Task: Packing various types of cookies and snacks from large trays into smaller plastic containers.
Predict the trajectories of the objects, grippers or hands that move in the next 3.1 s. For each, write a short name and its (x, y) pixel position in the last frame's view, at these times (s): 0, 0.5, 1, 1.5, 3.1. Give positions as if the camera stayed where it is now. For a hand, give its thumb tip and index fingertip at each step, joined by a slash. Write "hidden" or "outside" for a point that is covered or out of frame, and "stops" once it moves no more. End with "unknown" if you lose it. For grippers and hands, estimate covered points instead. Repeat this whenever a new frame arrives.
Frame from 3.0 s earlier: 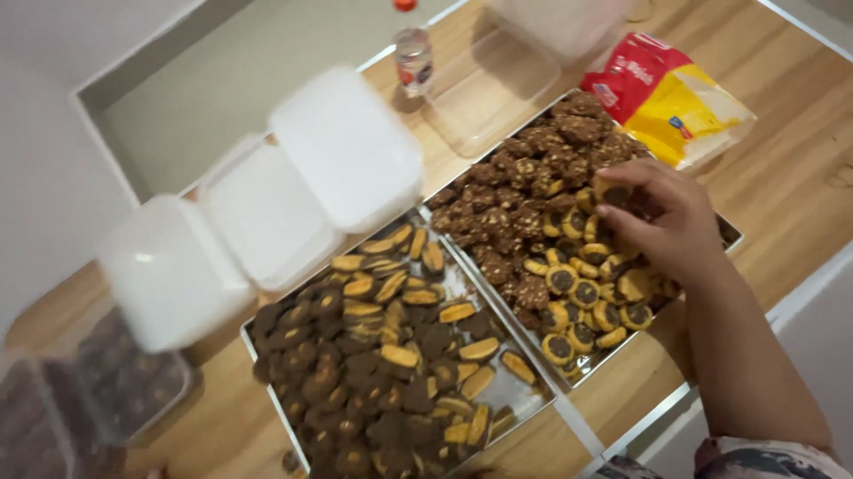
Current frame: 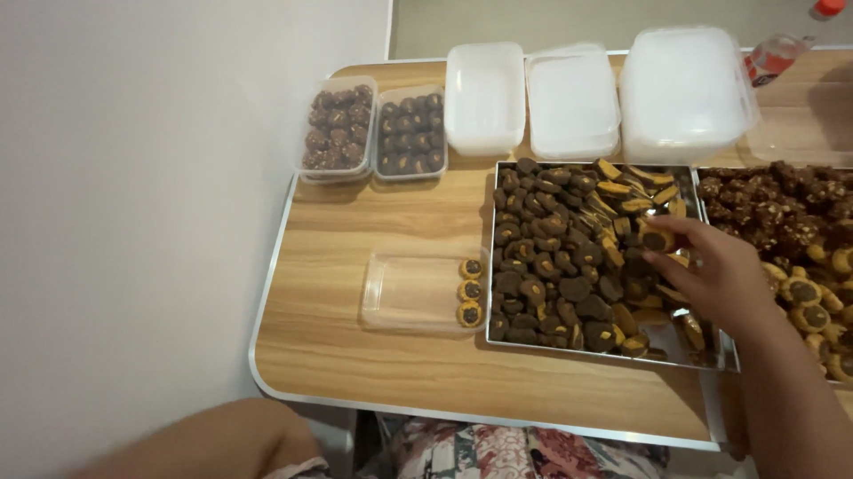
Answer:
round yellow cookie with chocolate center: (654, 238) (549, 262) (456, 274) hidden hidden
right hand: (651, 259)/(649, 221) (547, 277)/(534, 247) (467, 283)/(455, 269) (465, 273)/(459, 262) (625, 262)/(629, 247)

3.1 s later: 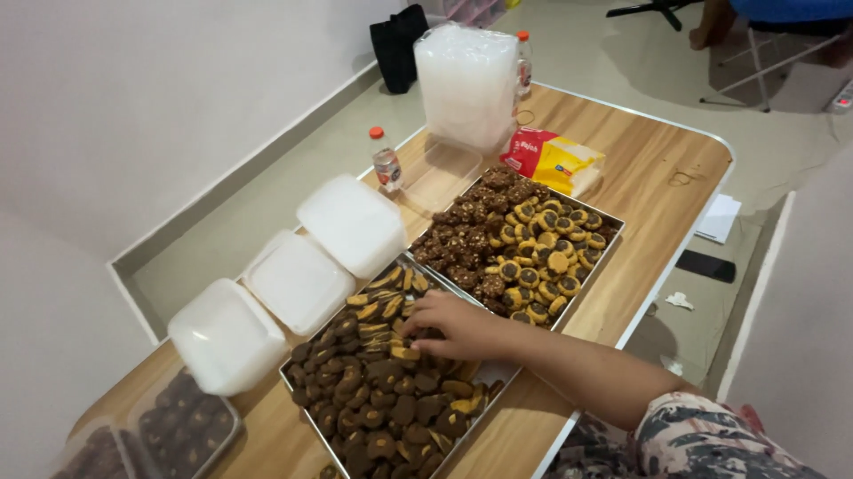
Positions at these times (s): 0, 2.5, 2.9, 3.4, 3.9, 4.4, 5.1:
round yellow cookie with chocolate center: hidden hidden hidden hidden hidden (525, 217) (494, 208)
right hand: (410, 351)/(405, 338) (420, 339)/(415, 329) (452, 275)/(446, 261) (511, 215)/(514, 208) (518, 220)/(527, 200) (525, 220)/(536, 210) (497, 222)/(522, 211)

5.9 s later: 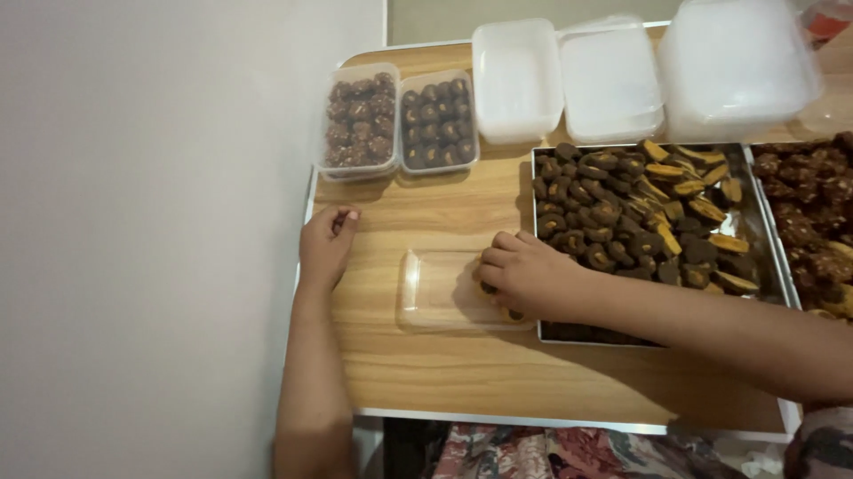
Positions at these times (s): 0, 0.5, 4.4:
right hand: (496, 300)/(484, 278) (497, 288)/(491, 269) outside

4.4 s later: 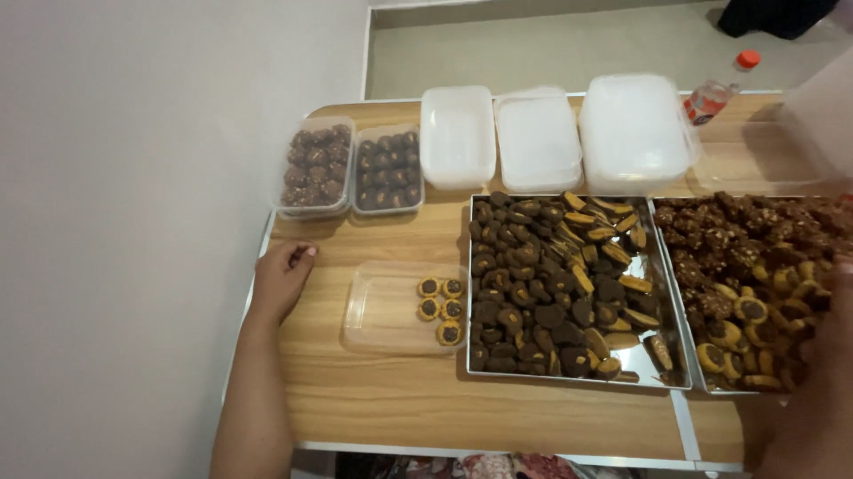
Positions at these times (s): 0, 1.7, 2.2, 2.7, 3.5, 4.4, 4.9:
right hand: (841, 266)/(826, 270) (825, 263)/(826, 255) (817, 264)/(820, 257) (828, 264)/(821, 260) (806, 268)/(810, 260) (767, 280)/(798, 271) (762, 283)/(793, 286)

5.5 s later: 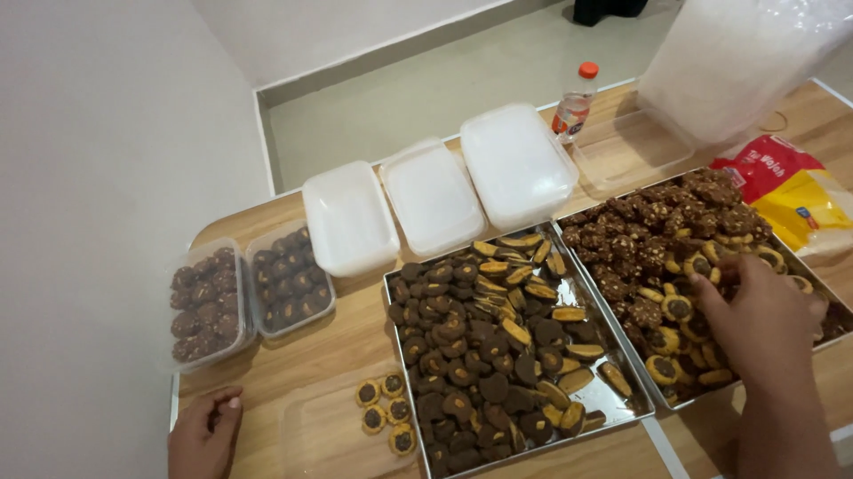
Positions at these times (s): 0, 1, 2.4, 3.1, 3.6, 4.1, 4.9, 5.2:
right hand: (691, 275)/(722, 272) (687, 276)/(713, 267) (691, 269)/(722, 261) (697, 263)/(721, 256) (692, 261)/(713, 252) (694, 262)/(712, 254) (694, 262)/(710, 251) (698, 261)/(717, 248)

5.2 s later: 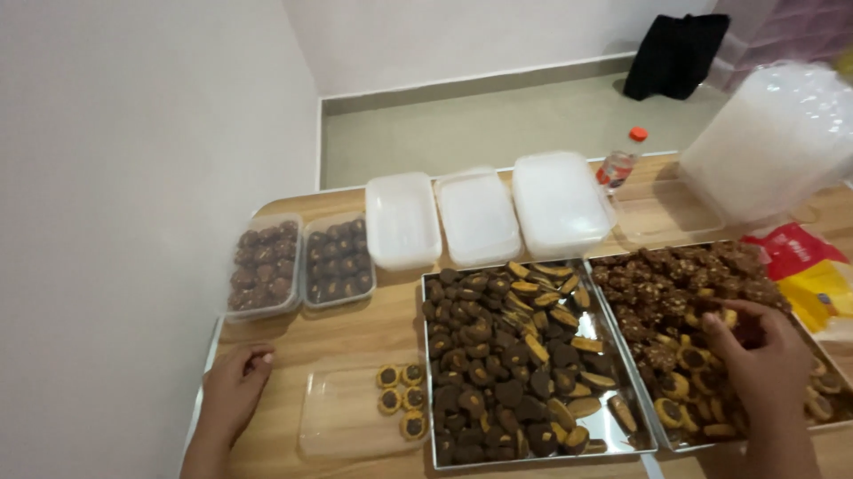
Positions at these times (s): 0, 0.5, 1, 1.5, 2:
round yellow cookie with chocolate center: (728, 319) (728, 323) (738, 319) (628, 331) (467, 361)
right hand: (710, 318)/(729, 310) (706, 325)/(728, 301) (724, 322)/(739, 297) (621, 350)/(623, 314) (473, 385)/(460, 344)

